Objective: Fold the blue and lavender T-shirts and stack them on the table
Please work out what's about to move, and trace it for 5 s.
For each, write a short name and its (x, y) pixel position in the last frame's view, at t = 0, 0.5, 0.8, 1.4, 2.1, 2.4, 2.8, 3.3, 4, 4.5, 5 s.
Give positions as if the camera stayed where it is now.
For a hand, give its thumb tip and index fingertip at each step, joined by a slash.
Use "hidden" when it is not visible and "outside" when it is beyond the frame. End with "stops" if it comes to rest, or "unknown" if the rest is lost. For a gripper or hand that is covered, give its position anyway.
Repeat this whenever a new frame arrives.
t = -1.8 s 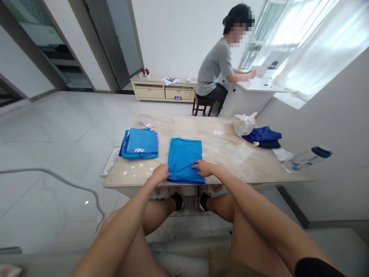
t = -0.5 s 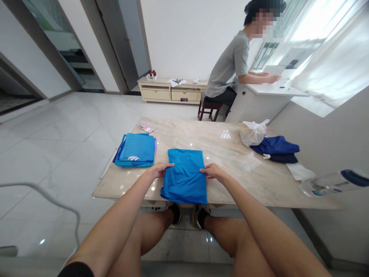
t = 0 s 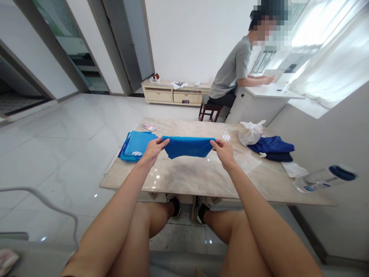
plain bright blue T-shirt: (188, 146) (187, 154) (188, 172) (190, 172) (188, 170) (192, 169) (246, 176) (254, 172) (261, 179) (261, 179) (262, 174)
left hand: (171, 139)/(168, 140) (169, 137)/(165, 140) (168, 157)/(167, 151) (179, 184)/(176, 177) (203, 190)/(202, 187) (198, 188)/(196, 185) (240, 191)/(232, 183) (217, 204)/(213, 198) (180, 176)/(174, 174) (184, 184)/(185, 186) (196, 185)/(191, 180)
right hand: (209, 140)/(209, 142) (209, 137)/(212, 144) (210, 158)/(212, 151) (201, 172)/(202, 172) (200, 167)/(204, 163) (204, 167)/(206, 163) (265, 187)/(270, 183) (246, 172)/(251, 166) (199, 162)/(196, 155) (206, 174)/(200, 171) (267, 177)/(266, 172)

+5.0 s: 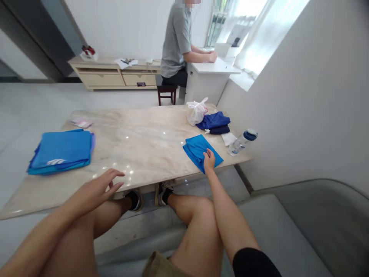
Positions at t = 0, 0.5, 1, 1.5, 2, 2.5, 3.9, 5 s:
left hand: (123, 184)/(124, 179) (117, 186)/(118, 192) (118, 206)/(116, 208) (106, 209)/(109, 207) (103, 205)/(108, 205) (107, 197)/(108, 196) (117, 209)/(117, 210) (115, 207)/(117, 205)
right hand: (206, 153)/(208, 148) (199, 155)/(206, 150) (142, 147)/(149, 140) (125, 161)/(130, 154) (124, 180)/(129, 175) (134, 177)/(139, 173) (139, 175)/(144, 170) (139, 177)/(143, 171)

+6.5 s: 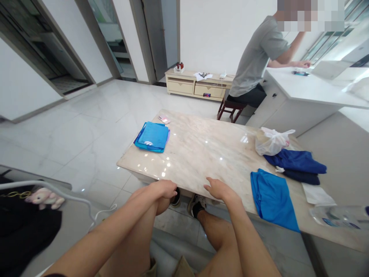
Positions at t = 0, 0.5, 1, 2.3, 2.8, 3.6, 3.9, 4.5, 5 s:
blue Yantai Marathon T-shirt: (154, 135) (154, 135) (154, 135) (160, 134) (207, 141) (204, 157) (195, 148) (178, 153) (177, 155)
right hand: (205, 185)/(207, 179) (203, 186)/(204, 184) (203, 185)/(204, 180) (214, 179)/(215, 177) (213, 158)/(212, 146) (219, 156)/(218, 142) (223, 147)/(217, 138) (203, 138)/(198, 140) (184, 163)/(184, 161)

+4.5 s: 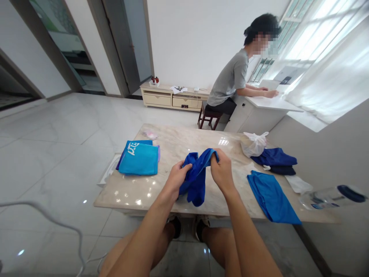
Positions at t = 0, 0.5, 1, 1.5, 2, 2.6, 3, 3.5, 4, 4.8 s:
blue Yantai Marathon T-shirt: (195, 177) (194, 179) (196, 195) (194, 193) (193, 191) (211, 187) (204, 175) (200, 192) (203, 179) (195, 183)
left hand: (198, 165)/(196, 165) (189, 154)/(188, 156) (192, 164)/(192, 164) (193, 160)/(193, 165) (191, 153)/(194, 156) (212, 192)/(210, 180) (159, 143)/(159, 146) (212, 176)/(203, 165) (207, 181)/(207, 178) (170, 151)/(169, 154)
right hand: (211, 152)/(205, 156) (195, 185)/(193, 182) (194, 176)/(194, 164) (198, 169)/(196, 171) (190, 176)/(190, 171) (229, 155)/(226, 157) (246, 151)/(243, 151) (210, 160)/(213, 157) (228, 158)/(235, 157) (229, 160)/(229, 147)

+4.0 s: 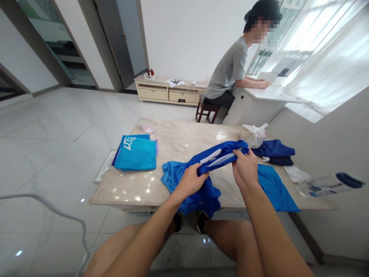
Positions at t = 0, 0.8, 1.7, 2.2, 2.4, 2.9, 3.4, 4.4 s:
blue Yantai Marathon T-shirt: (205, 171) (197, 174) (206, 181) (192, 181) (186, 180) (193, 172) (210, 181) (194, 174)
left hand: (208, 173)/(208, 170) (169, 141)/(168, 145) (206, 160)/(203, 151) (193, 148)/(190, 148) (182, 145)/(180, 143) (181, 146)/(180, 145) (204, 170)/(203, 171) (175, 145)/(173, 148)
right hand: (230, 148)/(236, 147) (232, 150)/(232, 137) (221, 152)/(218, 140) (196, 169)/(197, 156) (187, 183)/(191, 182) (226, 151)/(223, 151) (244, 143)/(238, 150) (229, 156)/(223, 155)

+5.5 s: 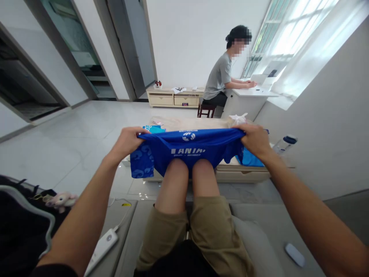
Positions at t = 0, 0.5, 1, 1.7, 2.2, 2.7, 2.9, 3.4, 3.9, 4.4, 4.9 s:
blue Yantai Marathon T-shirt: (188, 148) (194, 147) (198, 147) (189, 147) (192, 150) (194, 138) (194, 144) (196, 148) (194, 133) (195, 147) (195, 151)
left hand: (150, 139)/(151, 138) (140, 144)/(144, 139) (137, 140)/(139, 142) (177, 144)/(175, 140) (185, 133)/(182, 131) (181, 147)/(178, 142) (179, 153)/(176, 152) (181, 149)/(179, 145) (184, 126)/(182, 123) (182, 142)/(180, 138) (183, 146)/(181, 144)
right hand: (239, 136)/(231, 130) (248, 141)/(241, 135) (261, 140)/(256, 137) (204, 146)/(205, 140) (202, 136)/(206, 133) (206, 149)/(209, 144) (209, 157)/(212, 155) (206, 153)/(209, 148) (205, 129)/(208, 125) (206, 146)/(210, 141) (217, 151)/(217, 149)

